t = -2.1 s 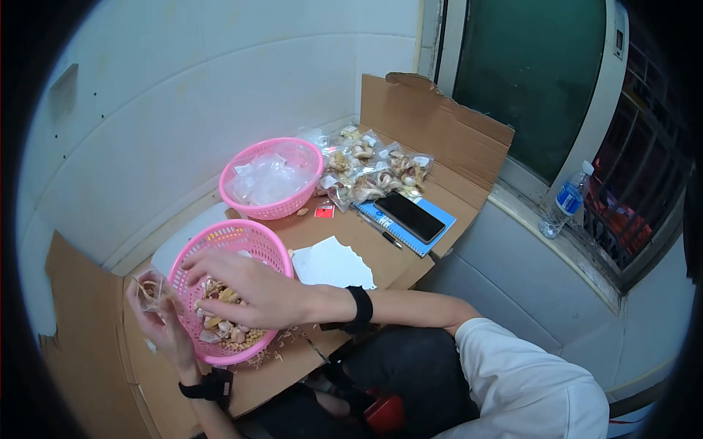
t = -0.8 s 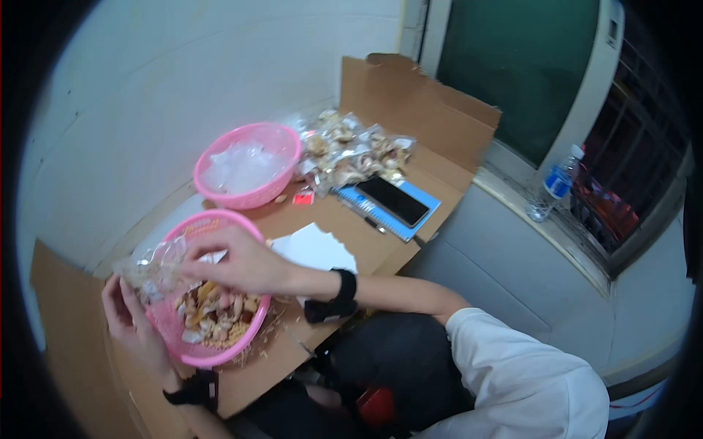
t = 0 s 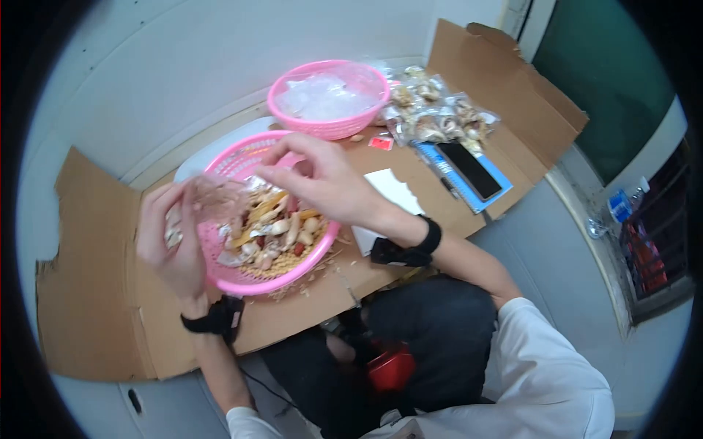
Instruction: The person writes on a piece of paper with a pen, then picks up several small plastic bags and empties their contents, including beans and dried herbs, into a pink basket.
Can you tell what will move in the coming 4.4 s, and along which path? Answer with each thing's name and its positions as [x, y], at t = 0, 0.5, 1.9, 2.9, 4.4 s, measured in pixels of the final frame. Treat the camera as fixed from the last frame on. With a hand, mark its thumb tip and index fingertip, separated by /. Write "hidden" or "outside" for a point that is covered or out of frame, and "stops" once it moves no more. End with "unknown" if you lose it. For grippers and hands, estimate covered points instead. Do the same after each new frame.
small clear plastic bag of dried herbs: [218, 199] [217, 185] [183, 196] [223, 201] [222, 196]
left hand: [192, 193]/[186, 185] [173, 191]/[172, 190] [146, 194]/[150, 198] [173, 196]/[168, 184] [211, 194]/[209, 199]
right hand: [266, 176]/[270, 171] [268, 201]/[266, 180] [289, 204]/[290, 193] [272, 184]/[270, 174] [250, 210]/[237, 196]

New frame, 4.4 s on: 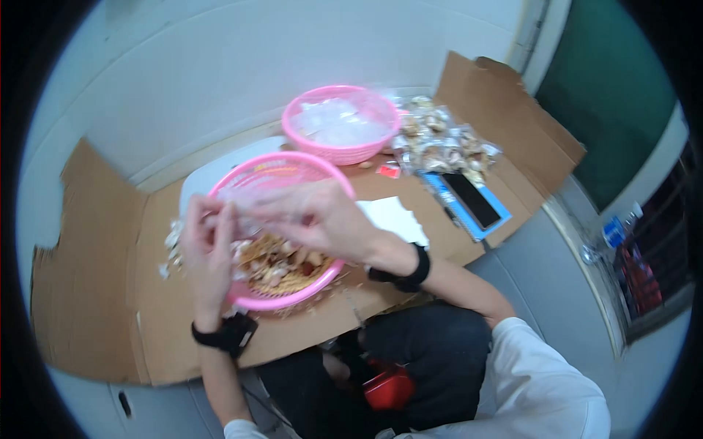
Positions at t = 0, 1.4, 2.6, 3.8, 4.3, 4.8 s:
small clear plastic bag of dried herbs: hidden hidden [468, 98] [267, 232] [262, 246] [254, 221]
left hand: [230, 208]/[228, 213] [174, 209]/[166, 187] [197, 202]/[195, 193] [213, 225]/[200, 235] [244, 230]/[240, 236] [233, 220]/[230, 236]
right hand: [270, 227]/[257, 213] [284, 208]/[280, 206] [460, 104]/[467, 107] [264, 234]/[269, 235] [252, 222]/[261, 233] [278, 218]/[286, 214]

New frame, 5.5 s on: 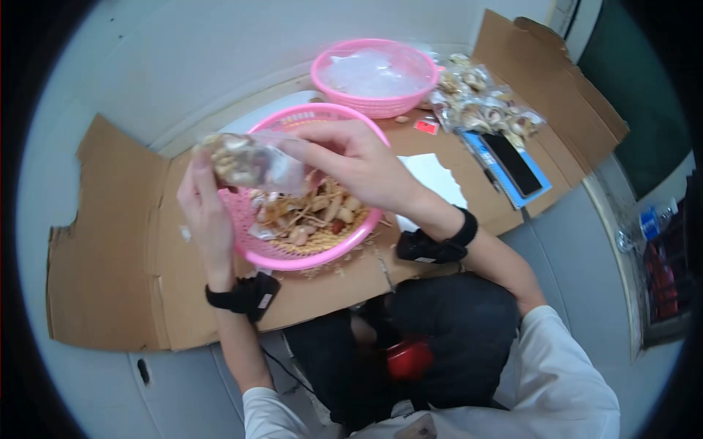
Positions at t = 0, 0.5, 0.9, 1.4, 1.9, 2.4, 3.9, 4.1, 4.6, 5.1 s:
small clear plastic bag of dried herbs: [250, 162] [267, 177] [230, 153] [270, 182] [277, 184] [282, 193] [291, 176] [248, 153] [281, 144] [375, 65]
left hand: [200, 156]/[220, 148] [231, 158]/[234, 153] [165, 167]/[179, 166] [255, 168]/[249, 154] [245, 168]/[242, 166] [258, 176]/[253, 160] [250, 167]/[248, 161] [221, 161]/[221, 159] [201, 157]/[200, 137] [206, 153]/[202, 137]
right hand: [297, 148]/[281, 151] [332, 143]/[318, 130] [321, 138]/[311, 122] [291, 179]/[290, 168] [294, 169]/[297, 159] [293, 174]/[304, 169] [293, 168]/[301, 154] [297, 159]/[299, 155] [317, 134]/[314, 144] [373, 79]/[356, 84]

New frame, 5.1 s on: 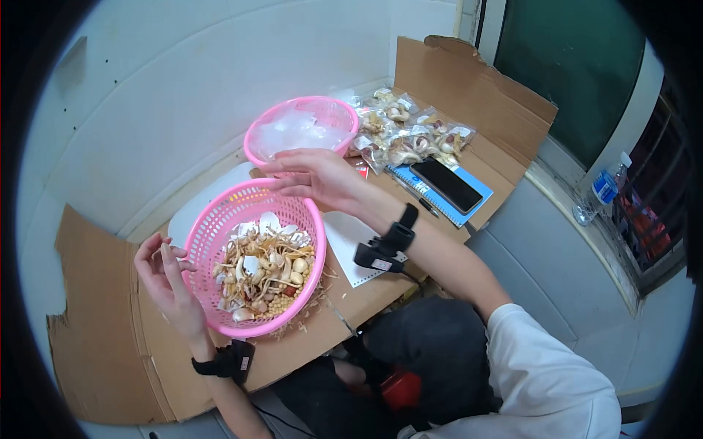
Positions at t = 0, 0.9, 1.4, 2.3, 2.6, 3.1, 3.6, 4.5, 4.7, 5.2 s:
small clear plastic bag of dried herbs: hidden [428, 137] [431, 105] [227, 275] [230, 271] [231, 251] [200, 250] [177, 259] [209, 203] [278, 135]
left hand: [164, 249]/[158, 234] [177, 247]/[171, 234] [179, 248]/[174, 237] [222, 264]/[217, 271] [210, 263]/[213, 274] [204, 260]/[205, 274] [156, 250]/[174, 243] [150, 269]/[140, 257] [134, 274]/[127, 252] [149, 258]/[145, 241]
right hand: [288, 152]/[276, 158] [418, 132]/[422, 128] [429, 89]/[433, 91] [213, 259]/[230, 258] [219, 248]/[234, 250] [245, 231]/[248, 222] [236, 240]/[229, 231] [222, 262]/[222, 246] [237, 209]/[238, 217] [285, 112]/[281, 130]

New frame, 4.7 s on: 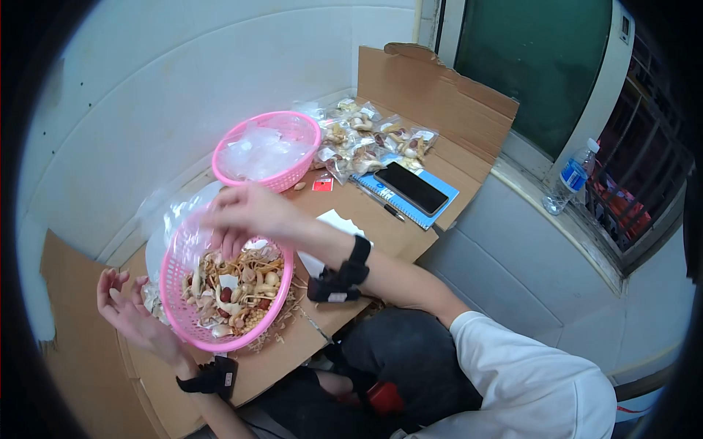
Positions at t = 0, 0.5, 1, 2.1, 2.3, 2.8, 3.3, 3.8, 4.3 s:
small clear plastic bag of dried herbs: [179, 223] [242, 153] [246, 148] hidden hidden hidden hidden hidden hidden
small clear plastic bag of dried herbs: hidden hidden hidden [359, 123] [269, 129] [181, 275] [206, 299] [201, 294] [188, 279]
left hand: [116, 294]/[107, 274] [128, 279]/[123, 262] [131, 276]/[124, 261] [132, 275]/[126, 260] [133, 275]/[128, 260] [161, 292]/[169, 302] [203, 297]/[202, 298] [191, 281]/[196, 297] [186, 276]/[188, 291]
right hand: [205, 228]/[208, 235] [248, 130]/[246, 148] [245, 177]/[252, 155] [351, 109]/[355, 107] [288, 114]/[283, 118] [180, 274]/[188, 277] [195, 286]/[207, 290] [204, 281]/[215, 279] [196, 282]/[206, 274]

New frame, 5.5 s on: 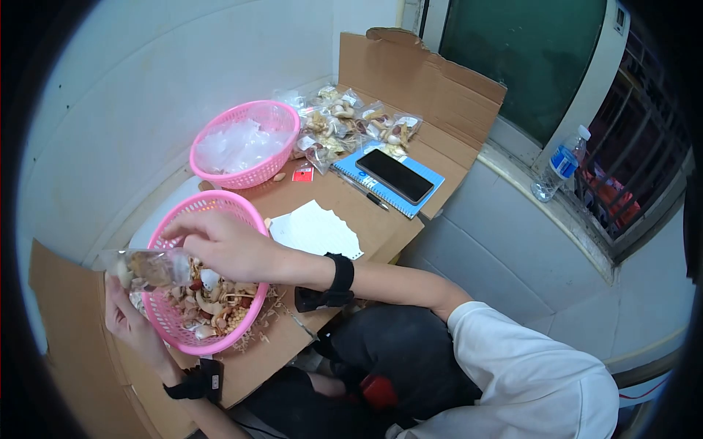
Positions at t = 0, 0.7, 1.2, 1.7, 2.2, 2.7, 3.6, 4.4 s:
small clear plastic bag of dried herbs: [149, 269] [163, 280] [162, 270] [158, 269] [124, 267] [156, 182] hidden hidden
small clear plastic bag of dried herbs: [403, 130] [403, 130] [403, 130] [403, 130] [403, 130] [403, 130] [398, 122] [185, 282]
left hand: [112, 282]/[121, 269] [146, 286]/[143, 282] [152, 282]/[148, 275] [146, 286]/[139, 284] [135, 279]/[136, 274] [105, 286]/[106, 259] [113, 279]/[107, 257] [133, 276]/[129, 261]
right hand: [183, 248]/[171, 242] [164, 273]/[162, 265] [168, 278]/[165, 257] [171, 272]/[172, 254] [171, 269]/[169, 258] [182, 195]/[182, 206] [401, 111]/[408, 121] [178, 276]/[192, 266]

